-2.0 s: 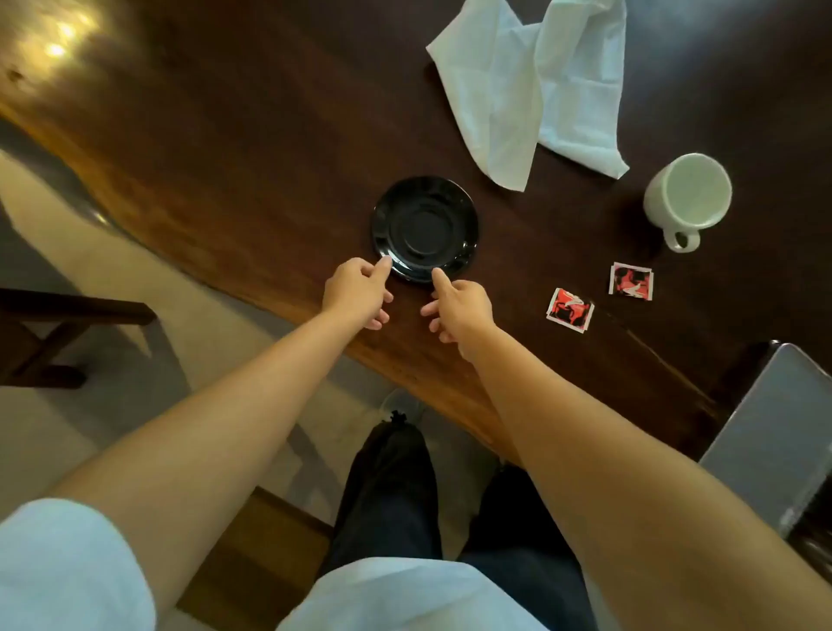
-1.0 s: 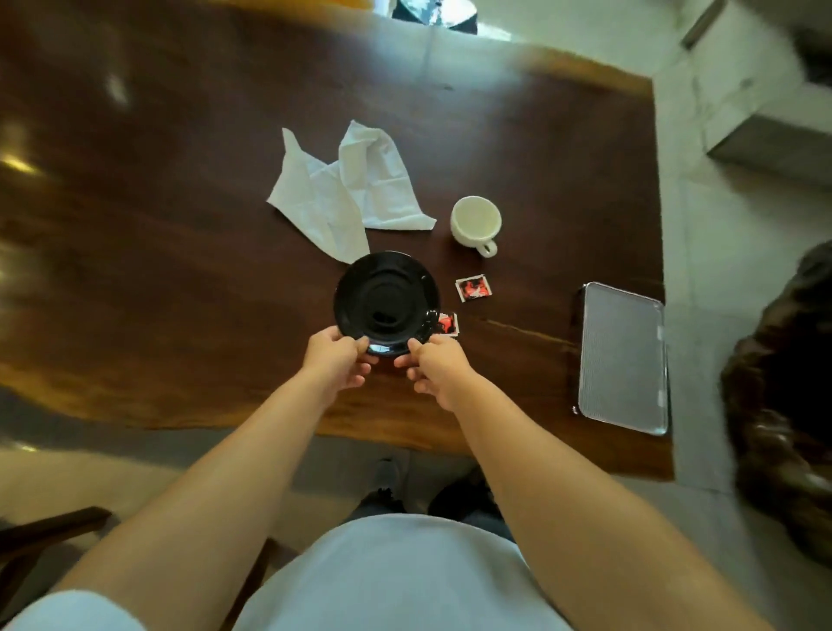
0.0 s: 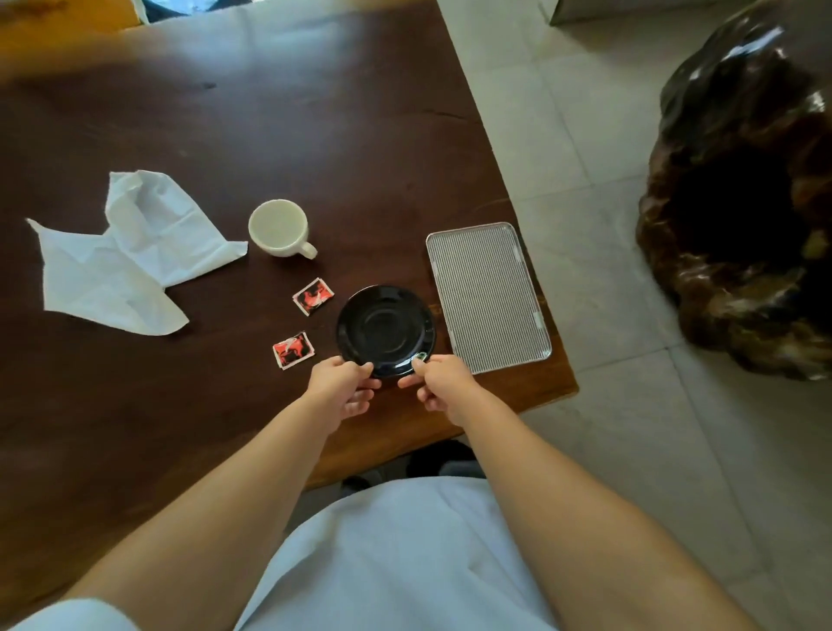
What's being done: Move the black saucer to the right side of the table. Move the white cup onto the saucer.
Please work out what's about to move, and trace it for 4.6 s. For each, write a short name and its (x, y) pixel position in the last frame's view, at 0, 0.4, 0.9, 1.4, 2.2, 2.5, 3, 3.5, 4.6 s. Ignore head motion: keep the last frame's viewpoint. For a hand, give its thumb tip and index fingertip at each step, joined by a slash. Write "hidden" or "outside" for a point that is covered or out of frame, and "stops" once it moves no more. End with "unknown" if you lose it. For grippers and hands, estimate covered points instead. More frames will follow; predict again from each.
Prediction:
black saucer: (386, 330) (384, 334) (386, 323) (401, 314) stops
left hand: (371, 368)/(367, 363) (376, 368)/(368, 368) (377, 354)/(376, 357) (388, 345)/(386, 346) (356, 348)/(352, 352) (322, 322)/(323, 327) (297, 292)/(299, 292) (279, 280)/(282, 279) (280, 259)/(260, 234)
right hand: (417, 361)/(424, 359) (417, 357)/(417, 365) (417, 348)/(413, 352) (430, 343)/(424, 351) (411, 328)/(414, 341) (365, 298)/(366, 316) (335, 281)/(331, 286) (311, 248)/(309, 249) (287, 251)/(286, 214)

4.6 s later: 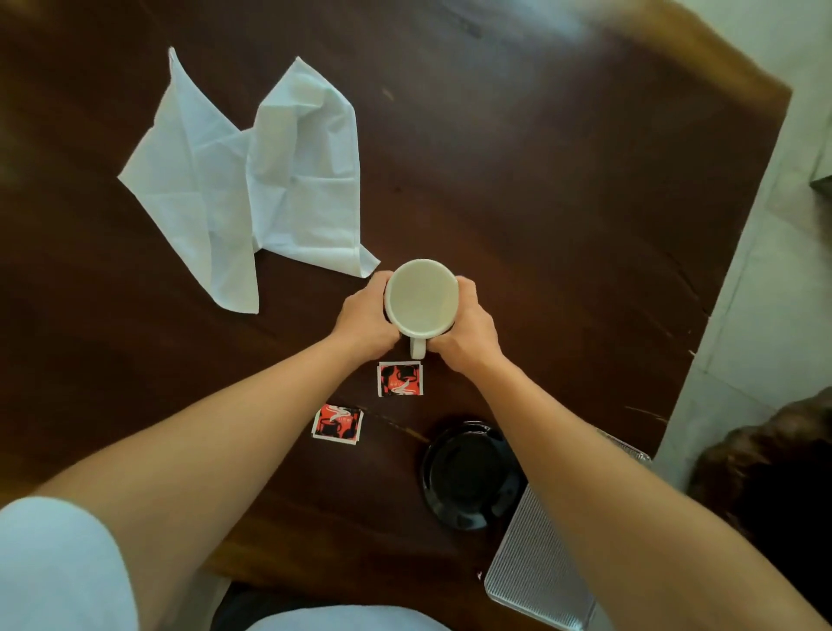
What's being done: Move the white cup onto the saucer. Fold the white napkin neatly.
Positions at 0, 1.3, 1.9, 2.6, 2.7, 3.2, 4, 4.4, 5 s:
white cup: (421, 301) (517, 552) (485, 496) (474, 488) stops
left hand: (402, 330)/(401, 279) (495, 580)/(503, 517) (466, 519)/(468, 467) (455, 511)/(459, 453) (456, 516)/(461, 456) (413, 501)/(417, 447) (305, 468)/(309, 477) (276, 377)/(290, 380) (347, 269)/(368, 255)
right hand: (417, 331)/(446, 282) (495, 586)/(535, 535) (484, 536)/(509, 490) (474, 532)/(506, 479) (476, 535)/(510, 477) (504, 533)/(533, 477) (404, 467)/(392, 461) (360, 374)/(352, 369) (352, 271)/(359, 271)

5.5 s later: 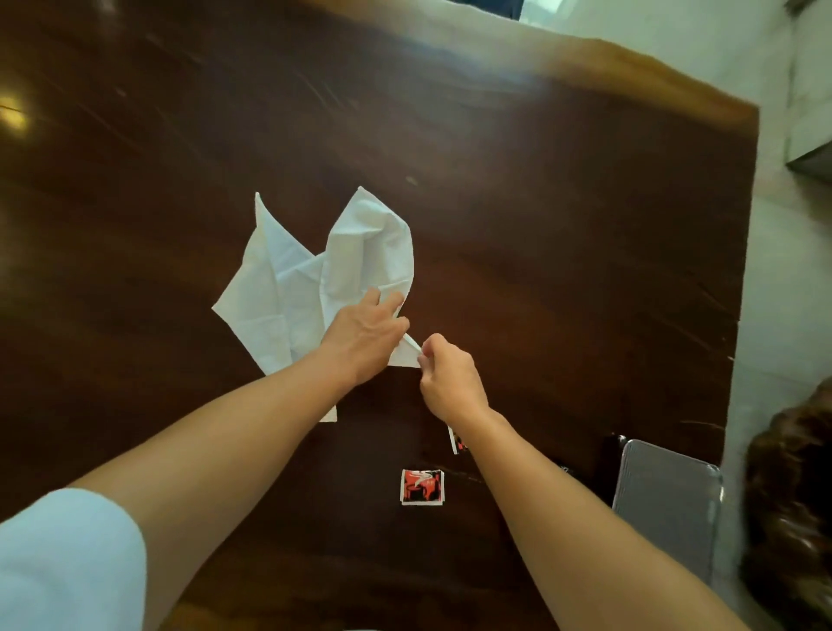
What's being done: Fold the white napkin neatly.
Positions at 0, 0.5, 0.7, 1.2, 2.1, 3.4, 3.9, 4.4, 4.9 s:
white cloth napkin: (325, 293) (401, 409) (403, 451) (377, 477) (397, 375) (364, 346) (376, 344) (368, 359) (366, 370)
left hand: (389, 331)/(390, 328) (364, 367)/(360, 361) (303, 430)/(332, 428) (91, 448)/(146, 405) (100, 309)/(125, 282) (239, 255)/(239, 257) (258, 259)/(258, 259) (234, 356)/(229, 370) (229, 401)/(218, 392)
right hand: (424, 352)/(422, 357) (545, 411)/(528, 412) (597, 454)/(573, 447) (720, 454)/(692, 444) (629, 458)/(613, 456) (512, 325)/(506, 327) (507, 313)/(510, 318) (483, 402)/(493, 402) (478, 444)/(489, 438)

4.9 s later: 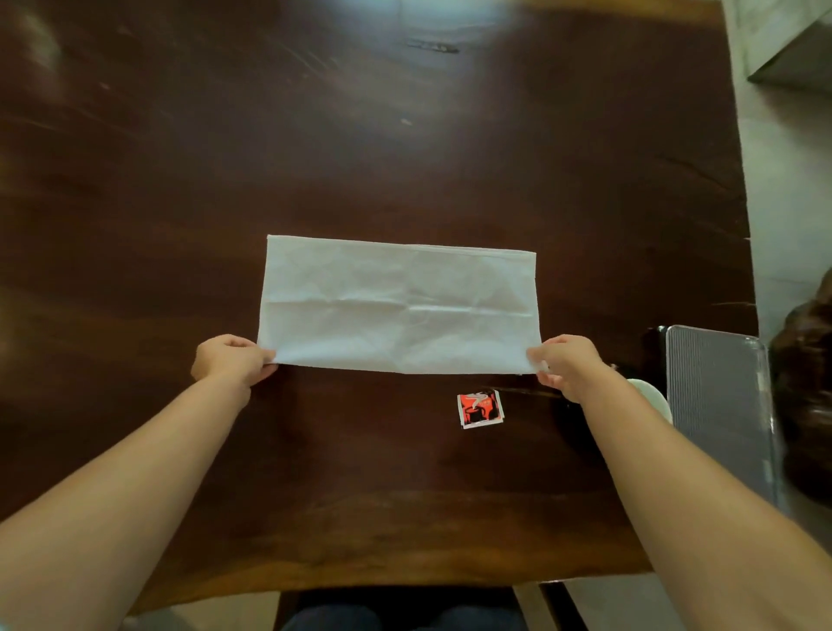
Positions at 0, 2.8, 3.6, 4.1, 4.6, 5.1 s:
white cloth napkin: (402, 306) (319, 324) (333, 327) (343, 320) stops
left hand: (274, 358)/(261, 350) (383, 429)/(383, 429) (264, 389)/(256, 382) (325, 300)/(315, 263) (324, 300)/(296, 261) (311, 288)/(281, 255)
right hand: (526, 357)/(535, 349) (291, 367)/(276, 365) (408, 396)/(404, 403) (336, 311)/(345, 274) (365, 292)/(382, 254) (361, 293)/(375, 255)

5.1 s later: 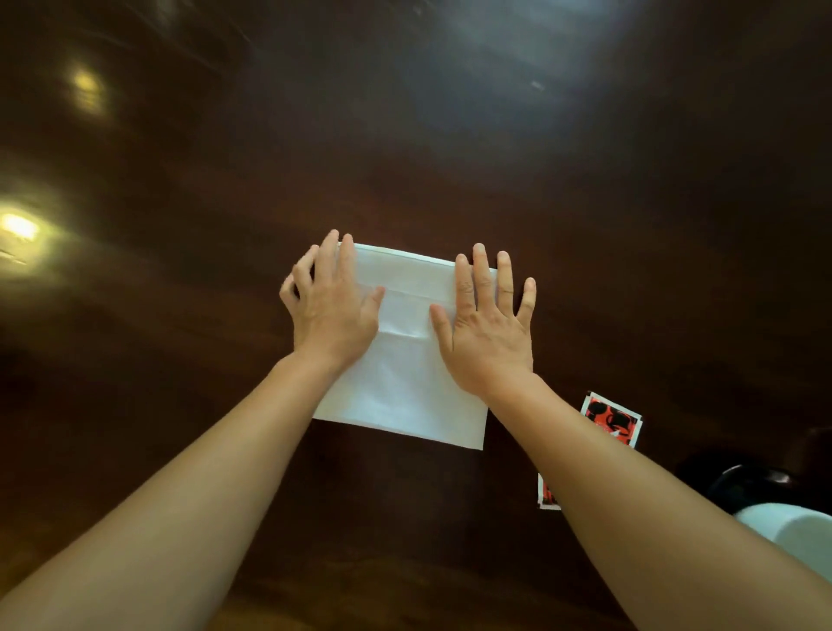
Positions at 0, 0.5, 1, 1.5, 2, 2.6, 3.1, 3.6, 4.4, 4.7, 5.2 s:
white cloth napkin: (406, 341) (407, 363) (443, 203) (423, 329) (427, 307) (425, 284) (425, 295) (423, 291) (427, 291) (423, 294) (427, 308)
left hand: (376, 287)/(346, 240) (370, 297)/(378, 281) (305, 219)/(330, 227) (343, 402)/(350, 360) (343, 381)/(368, 355) (343, 257)/(340, 293) (349, 278)/(342, 282) (343, 272)/(338, 277) (398, 303)/(384, 256) (398, 298)/(370, 250) (445, 381)/(383, 337)
right hand: (436, 306)/(461, 259) (484, 301)/(473, 303) (567, 254)/(543, 254) (512, 402)/(489, 386) (501, 344)/(492, 328) (512, 245)/(512, 265) (503, 262)/(511, 267) (510, 241)/(518, 258) (403, 302)/(408, 255) (440, 287)/(459, 236) (462, 270)/(443, 224)

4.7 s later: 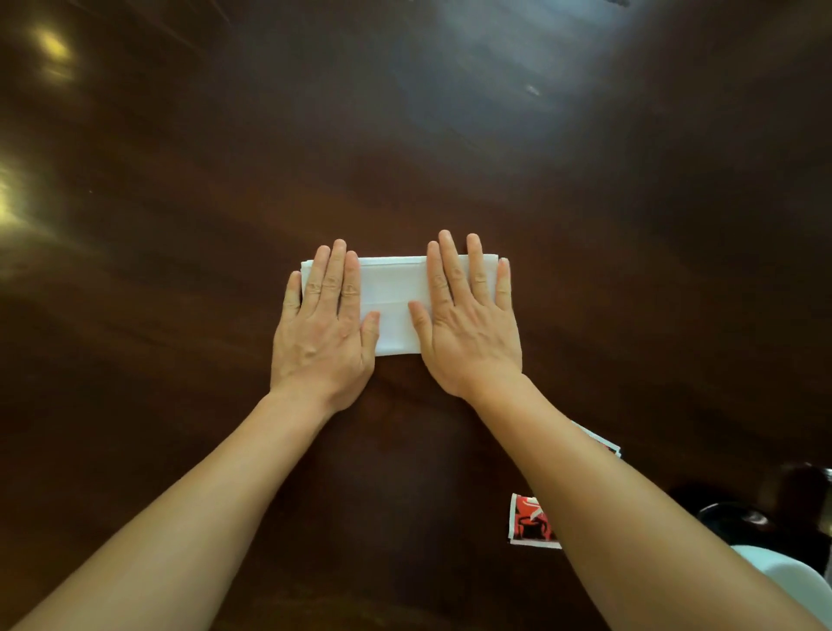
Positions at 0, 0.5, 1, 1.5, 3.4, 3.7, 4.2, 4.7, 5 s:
white cloth napkin: (399, 304) (403, 321) (438, 339) (436, 343) (456, 408) (452, 402) (444, 396) (447, 403) (425, 474)
left hand: (372, 308)/(343, 253) (418, 402)/(353, 349) (486, 449)/(452, 407) (461, 449)/(442, 378) unknown
right hand: (418, 299)/(442, 244) (443, 282)/(425, 229) (432, 265)/(470, 221) (472, 283)/(459, 277) (375, 396)/(396, 330) (396, 413)/(416, 333) (422, 388)/(461, 318) (447, 389)/(458, 325) (459, 434)/(469, 411)

